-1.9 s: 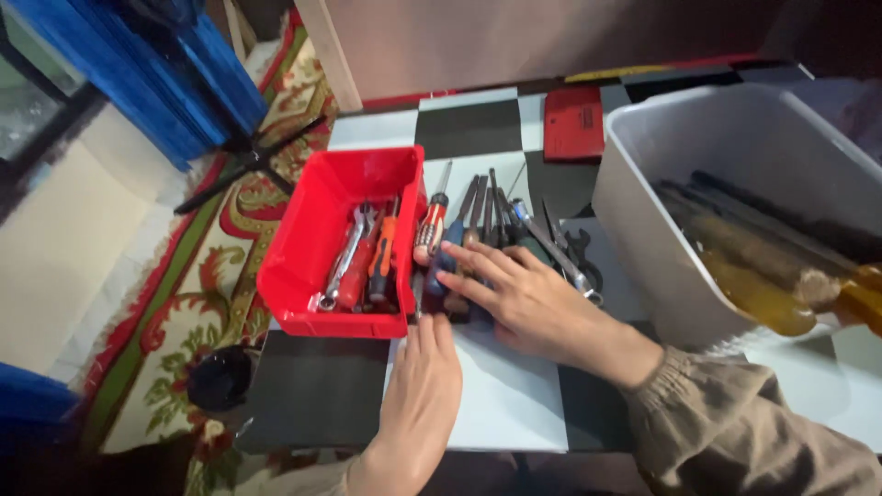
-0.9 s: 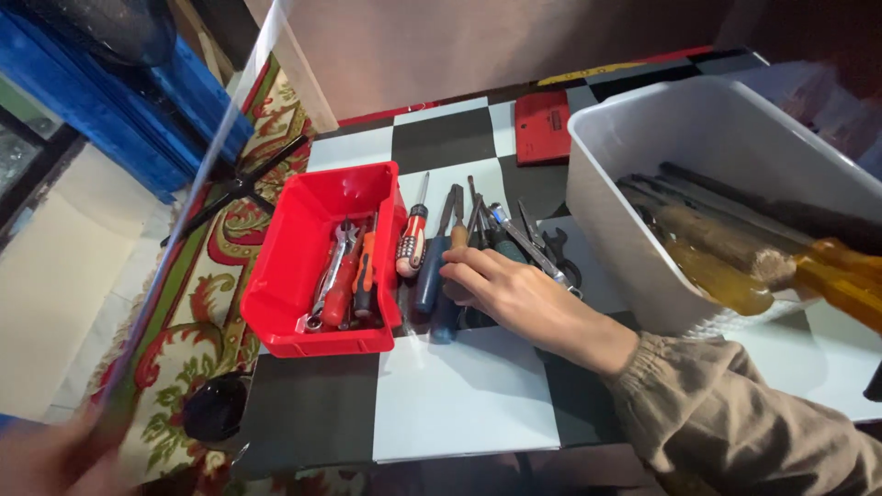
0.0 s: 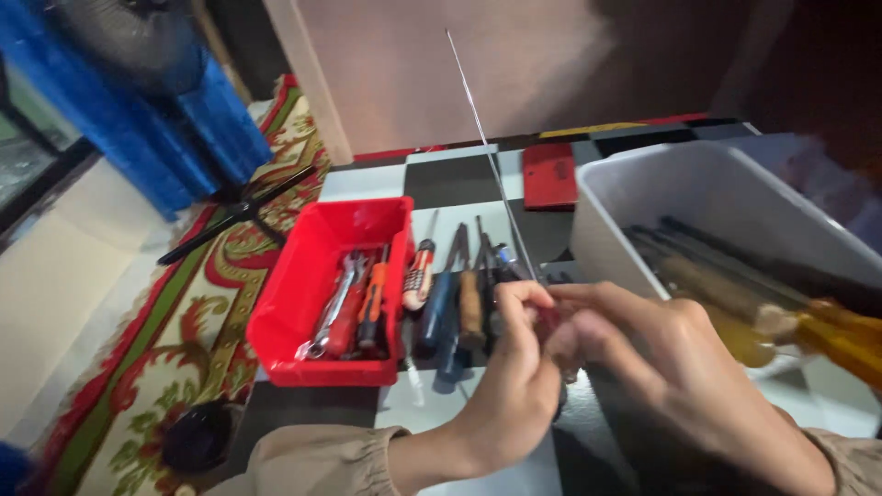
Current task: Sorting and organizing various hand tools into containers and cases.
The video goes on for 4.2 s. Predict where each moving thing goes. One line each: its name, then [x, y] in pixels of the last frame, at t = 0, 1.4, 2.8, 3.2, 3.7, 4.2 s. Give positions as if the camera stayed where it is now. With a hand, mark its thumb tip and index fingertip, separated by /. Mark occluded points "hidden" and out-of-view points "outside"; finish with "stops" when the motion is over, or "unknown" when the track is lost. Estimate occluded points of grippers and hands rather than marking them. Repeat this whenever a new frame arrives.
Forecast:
long screwdriver with clear and red handle: [521, 248] outside outside outside outside outside
pair of large amber-handled screwdrivers: [838, 335] [874, 345] [846, 352] [824, 363] [851, 361] outside
black T-handle wrench: [772, 271] [772, 271] [853, 276] [825, 292] [849, 284] [841, 278]
left hand: [557, 341]/[553, 307] [788, 296]/[872, 270] [792, 250]/outside [822, 286]/outside [863, 266]/outside [874, 200]/[869, 175]
right hand: [583, 329]/[559, 295] outside outside outside outside [879, 275]/outside

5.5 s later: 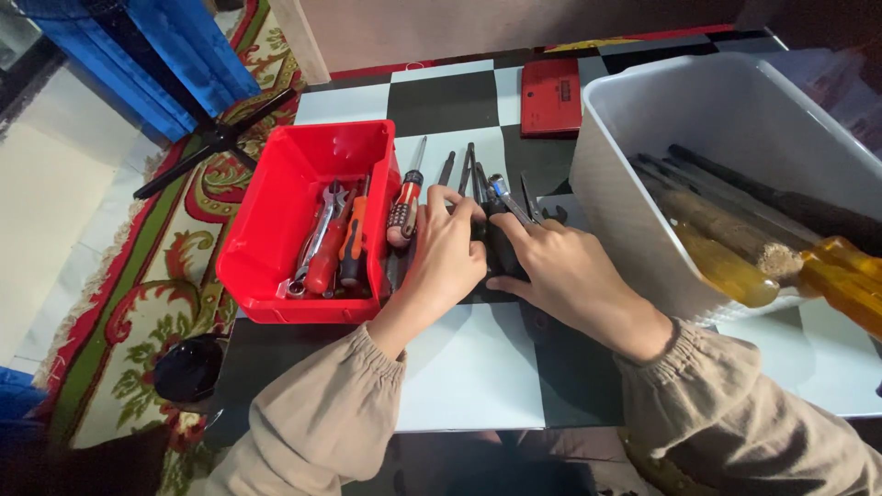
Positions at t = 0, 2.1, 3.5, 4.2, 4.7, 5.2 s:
wooden-handled chisel: hidden [667, 231] [722, 224] [736, 256] stops
teal-handled chisel: hidden hidden [804, 166] [823, 158] [820, 151] [802, 154]
short yellow-handled chisel: [721, 266] [721, 266] [721, 266] [721, 266] [737, 264] [777, 265]
left hand: [468, 247]/[476, 219] [683, 199]/[678, 161] [739, 171]/[699, 211] [697, 232]/[676, 212] [713, 286]/[750, 231] [781, 309]/[747, 257]

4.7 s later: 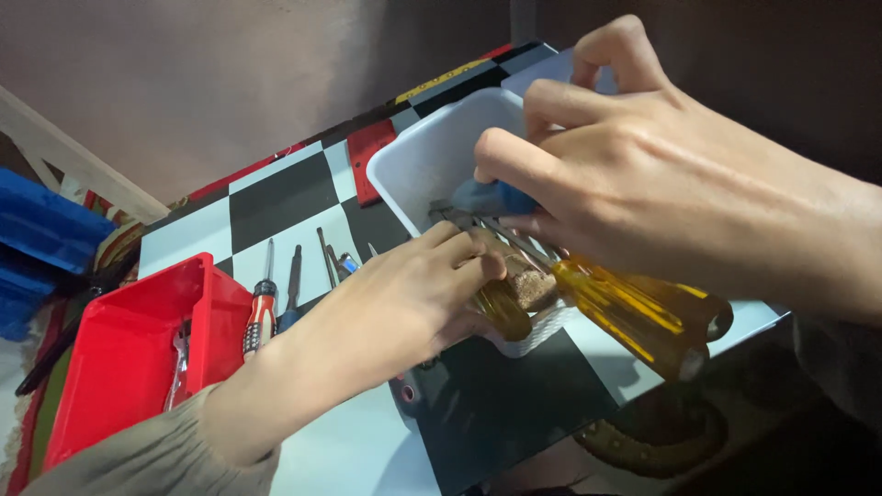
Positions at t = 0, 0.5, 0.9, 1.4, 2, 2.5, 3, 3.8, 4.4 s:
teal-handled chisel: [493, 198] [481, 206] [464, 221] [459, 263] hidden hidden hidden [464, 288] [464, 288]
dark green screwdriver with black shaft: [331, 269] [331, 269] [331, 269] [331, 269] [331, 269] [331, 269] [331, 269] [275, 350] [298, 330]
short yellow-handled chisel: [500, 303] [539, 287] [527, 310] stops
left hand: [486, 333]/[495, 272] [552, 329]/[521, 284] [436, 246]/[412, 239] [394, 291]/[395, 272] [391, 339]/[399, 311] [422, 282]/[394, 263] [347, 325]/[341, 308] [352, 389]/[367, 333] [329, 371]/[315, 311]
right hand: [529, 230]/[520, 168] [517, 239]/[507, 173] [500, 235]/[479, 197] [486, 266]/[445, 231] [507, 306]/[504, 282] [482, 277]/[445, 249] [449, 249]/[437, 222] [494, 286]/[476, 253] [485, 286]/[472, 253]

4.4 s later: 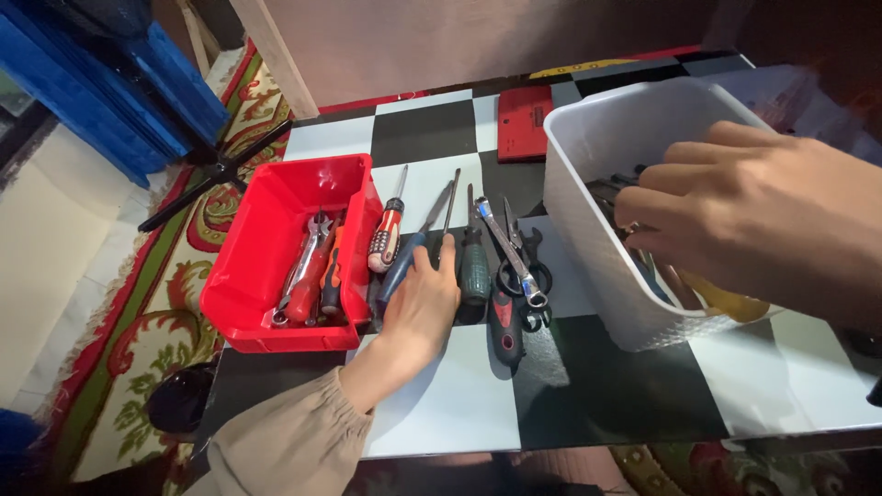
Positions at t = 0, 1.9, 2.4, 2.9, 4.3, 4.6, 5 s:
dark green screwdriver with black shaft: [445, 241] hidden hidden [867, 129] hidden hidden hidden
pair of large amber-handled screwdrivers: hidden outside outside [860, 229] [857, 270] outside outside
black T-handle wrench: outside outside outside outside outside outside [785, 351]
left hand: [435, 293]/[440, 236] [839, 348]/outside [799, 320]/outside [786, 253]/[867, 170] [761, 264]/[851, 209] [770, 286]/outside [782, 284]/outside

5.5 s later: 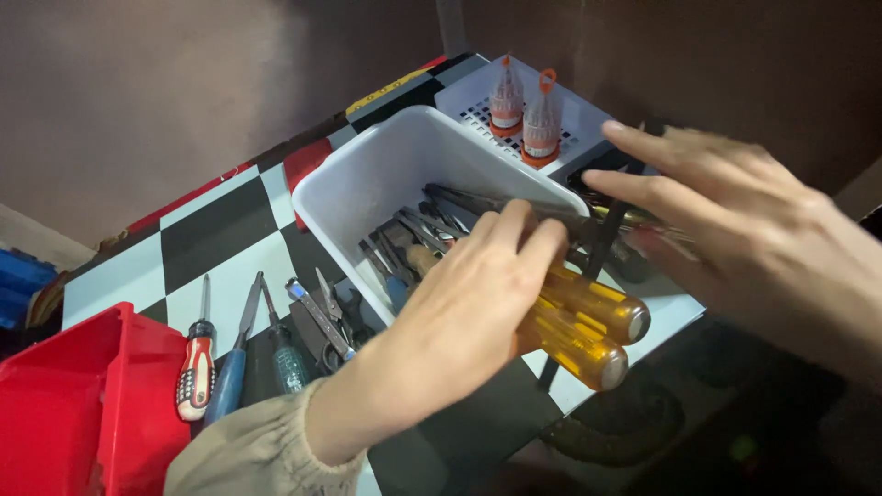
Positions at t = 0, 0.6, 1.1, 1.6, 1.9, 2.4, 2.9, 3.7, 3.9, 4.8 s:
blue-handled file: [233, 361] [233, 361] [233, 361] [233, 361] [233, 361] [233, 361] [233, 361] [248, 343] [242, 338] [433, 273]
green-handled flat screwdriver: [285, 355] [285, 355] [285, 355] [281, 350] [278, 347] [274, 342] [239, 341] [270, 320] [264, 332] [402, 220]
pair of large amber-handled screwdrivers: [572, 320] [557, 297] stops
left hand: [506, 308]/[558, 236] [477, 210]/[474, 178] [454, 233]/[446, 204] [298, 311]/[289, 291] [302, 367]/[276, 344] [310, 369]/[289, 351] [273, 352]/[235, 322] [253, 376]/[237, 355] [254, 383]/[229, 335] [408, 229]/[426, 201]
right hand: [633, 247]/[597, 184] [508, 212]/[482, 180] [485, 246]/[471, 227] outside/[347, 428] [362, 406]/[319, 364] [318, 382]/[309, 369] [291, 408]/[253, 337] [300, 386]/[287, 354] [302, 399]/[283, 363] unknown

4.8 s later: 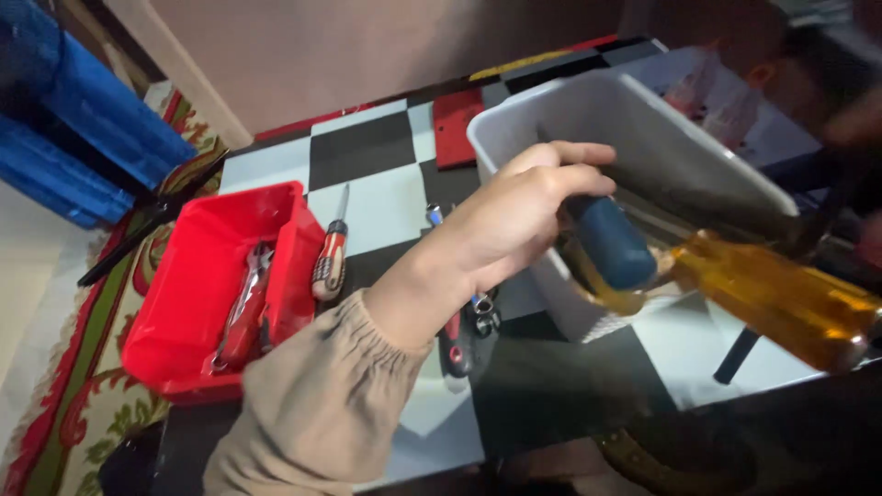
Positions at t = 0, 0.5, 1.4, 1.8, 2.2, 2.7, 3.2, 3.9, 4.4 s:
blue-handled file: [599, 227] [578, 229] [610, 216] [604, 217] [606, 211] [608, 203] stops
green-handled flat screwdriver: [581, 170] [679, 127] [643, 155] [641, 171] [642, 180] [643, 192] stops
chrome socket wrench with blue band: [462, 262] [462, 262] [462, 262] [462, 262] [462, 262] [462, 262] [462, 262] [446, 251] [442, 251]
scraper with black and red handle: [453, 338] [453, 338] [453, 338] [453, 338] [453, 338] [453, 338] [453, 338] [455, 332] [447, 309]
left hand: [601, 174]/[614, 156] [607, 201]/[610, 189] [625, 171]/[601, 144] [616, 182]/[618, 165] [640, 163]/[607, 165] [603, 168]/[625, 59] [407, 277]/[406, 267] [482, 378]/[448, 288] [447, 343]/[439, 283]

